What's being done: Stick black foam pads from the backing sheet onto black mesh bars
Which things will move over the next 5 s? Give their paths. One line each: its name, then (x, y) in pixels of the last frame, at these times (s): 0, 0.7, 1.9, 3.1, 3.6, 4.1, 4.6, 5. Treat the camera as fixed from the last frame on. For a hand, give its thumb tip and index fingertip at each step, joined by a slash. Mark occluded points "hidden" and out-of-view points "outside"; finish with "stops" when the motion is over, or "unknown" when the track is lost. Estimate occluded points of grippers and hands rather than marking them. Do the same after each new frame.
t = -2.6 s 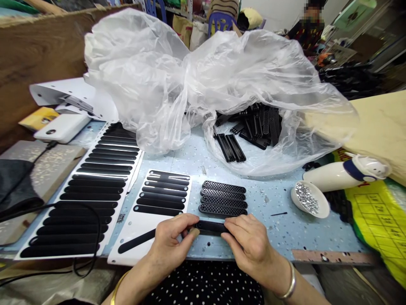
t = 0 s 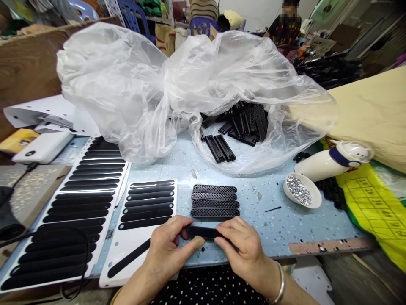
white backing sheet with black pads: (143, 230) (143, 230) (143, 230) (143, 230) (144, 254) (135, 287) (142, 253) (37, 140)
black mesh bar with foam pad: (206, 232) (208, 234) (220, 231) (213, 234) stops
black foam pad: (145, 223) (145, 223) (145, 223) (145, 223) (145, 223) (124, 286) (189, 201) (218, 221)
left hand: (199, 237)/(197, 227) (197, 229)/(195, 236) (207, 234)/(214, 228) (115, 267)/(115, 256) outside/(109, 304) outside (101, 263)/(105, 254) unknown
right hand: (220, 235)/(212, 231) (221, 236)/(212, 232) (234, 240)/(232, 226) (238, 251)/(229, 247) (142, 295)/(129, 288) (118, 298)/(105, 292) (175, 194)/(169, 204) (212, 219)/(204, 223)

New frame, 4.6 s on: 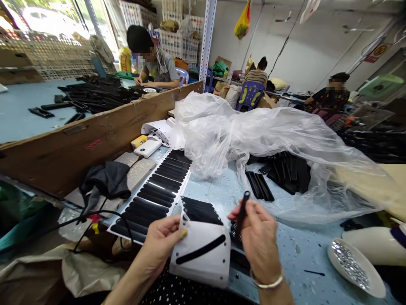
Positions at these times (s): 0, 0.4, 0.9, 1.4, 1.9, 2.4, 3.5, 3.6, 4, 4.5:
white backing sheet with black pads: (202, 241) (203, 152) (189, 213) (190, 205) stops
black foam pad: (241, 216) (264, 244) (274, 269) (281, 264) (257, 252) (257, 245) (268, 251) (268, 250) (272, 249) (272, 260)
left hand: (191, 230)/(189, 227) (179, 126)/(174, 116) (174, 208)/(174, 197) (247, 246)/(251, 244) (248, 237)/(242, 251) (251, 232)/(244, 246) (238, 232)/(236, 229) (238, 230)/(236, 230) (239, 229)/(236, 227) (238, 234)/(237, 234)
right hand: (245, 204)/(236, 210) (270, 233)/(257, 237) (269, 266)/(266, 257) (281, 262)/(277, 252) (280, 265)/(276, 252) (280, 258)/(273, 246) (280, 259)/(277, 255) (279, 256)/(277, 252) (285, 255)/(280, 250) (287, 267)/(281, 259)

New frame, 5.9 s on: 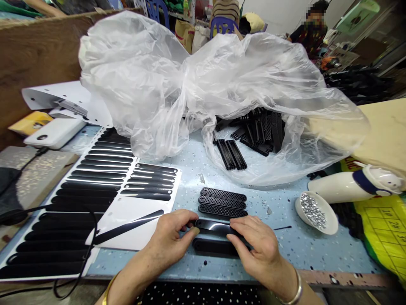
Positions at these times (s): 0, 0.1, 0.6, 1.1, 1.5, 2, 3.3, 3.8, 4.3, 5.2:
left hand: (195, 228)/(200, 223) (195, 228)/(200, 224) (195, 226)/(200, 219) (196, 225)/(201, 230) (195, 225)/(199, 230) (196, 225)/(200, 229) (196, 225)/(198, 229) (196, 228)/(201, 218) (206, 226)/(205, 229) (182, 240)/(192, 226)
right hand: (234, 232)/(228, 227) (234, 232)/(228, 228) (233, 232)/(227, 228) (231, 231)/(226, 226) (231, 230)/(226, 224) (235, 231)/(226, 224) (243, 235)/(235, 223) (248, 228)/(242, 226) (233, 227)/(233, 227) (243, 218)/(241, 230)

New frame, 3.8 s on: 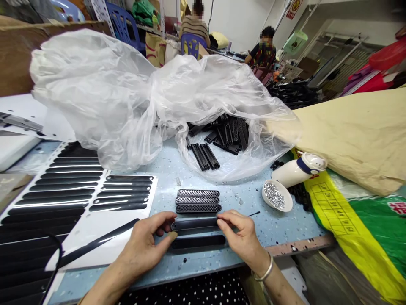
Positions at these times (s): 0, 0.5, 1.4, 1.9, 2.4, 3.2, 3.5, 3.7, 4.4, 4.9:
white backing sheet with black pads: (109, 219) (109, 219) (109, 219) (117, 257) (123, 291) (121, 304) (126, 298) (132, 287) (129, 206) (129, 206)
black foam pad: (121, 200) (121, 200) (121, 200) (121, 200) (121, 200) (124, 280) (127, 268) (129, 258) (198, 259) (187, 266)
left hand: (173, 230)/(178, 220) (182, 227)/(182, 230) (157, 243)/(165, 226) outside outside outside outside (93, 304)/outside (131, 244)/(130, 254) (169, 268)/(170, 274)
right hand: (220, 221)/(216, 220) (207, 222)/(208, 223) (216, 212)/(216, 224) (118, 271)/(101, 263) outside outside/(87, 302) (109, 294)/(89, 297) (120, 269)/(107, 267) (195, 245)/(186, 251) (202, 286)/(193, 282)

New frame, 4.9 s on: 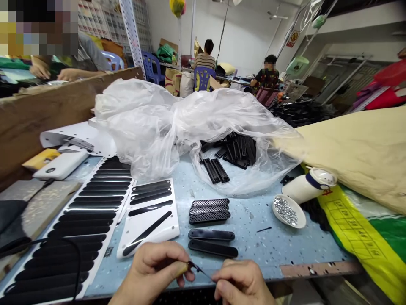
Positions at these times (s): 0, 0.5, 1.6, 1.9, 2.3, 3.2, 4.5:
black mesh bar: (209, 217) (209, 217) (207, 225) (207, 228) stops
black foam pad: (202, 271) (214, 257) (224, 224) (211, 226) (210, 227) (207, 228) (207, 229)
left hand: (188, 263)/(190, 269) (193, 253)/(195, 249) (189, 224)/(193, 218) (189, 226)/(194, 222) (189, 226)/(194, 223) (190, 226)/(194, 223) (190, 225)/(195, 218)
right hand: (216, 288)/(208, 285) (232, 266)/(226, 262) (236, 227)/(229, 223) (228, 227)/(220, 222) (225, 226)/(218, 222) stops

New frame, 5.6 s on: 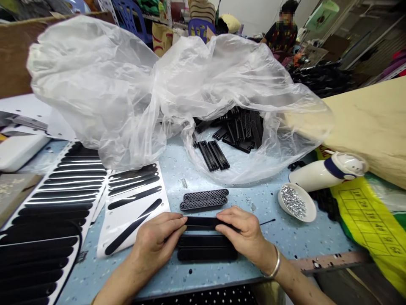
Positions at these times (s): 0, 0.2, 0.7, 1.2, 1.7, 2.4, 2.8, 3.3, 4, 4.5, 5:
white backing sheet with black pads: (134, 206) (134, 206) (134, 206) (134, 206) (134, 206) (134, 206) (129, 259) (142, 243) (136, 245) (103, 263) (107, 272)
black mesh bar: (203, 225) (202, 224) (201, 223) (205, 221) (202, 218) (206, 216) (206, 216) (206, 216) (206, 216) hidden hidden
black foam pad: (203, 223) (202, 222) (201, 222) (205, 220) (202, 216) (206, 215) (206, 215) (206, 215) (206, 215) hidden hidden
black foam pad: (134, 186) (134, 186) (134, 186) (134, 186) (134, 186) (134, 186) (134, 186) (134, 186) (134, 186) (105, 213) (115, 205)
left hand: (183, 225)/(192, 221) (184, 225)/(193, 221) (184, 226)/(191, 220) (184, 225)/(190, 221) (186, 227)/(192, 220) (138, 252)/(141, 237) outside/(68, 301) (96, 260)/(97, 235) (90, 260)/(89, 232) (44, 245)/(68, 233) (58, 251)/(72, 248)
right hand: (219, 224)/(213, 219) (221, 224)/(213, 219) (222, 227)/(213, 219) (226, 228)/(222, 217) (221, 212)/(221, 216) (222, 217)/(213, 216) (123, 235)/(132, 219) (137, 217)/(129, 199) (113, 219)/(117, 214) (69, 232)/(57, 220) (77, 219)/(74, 220)

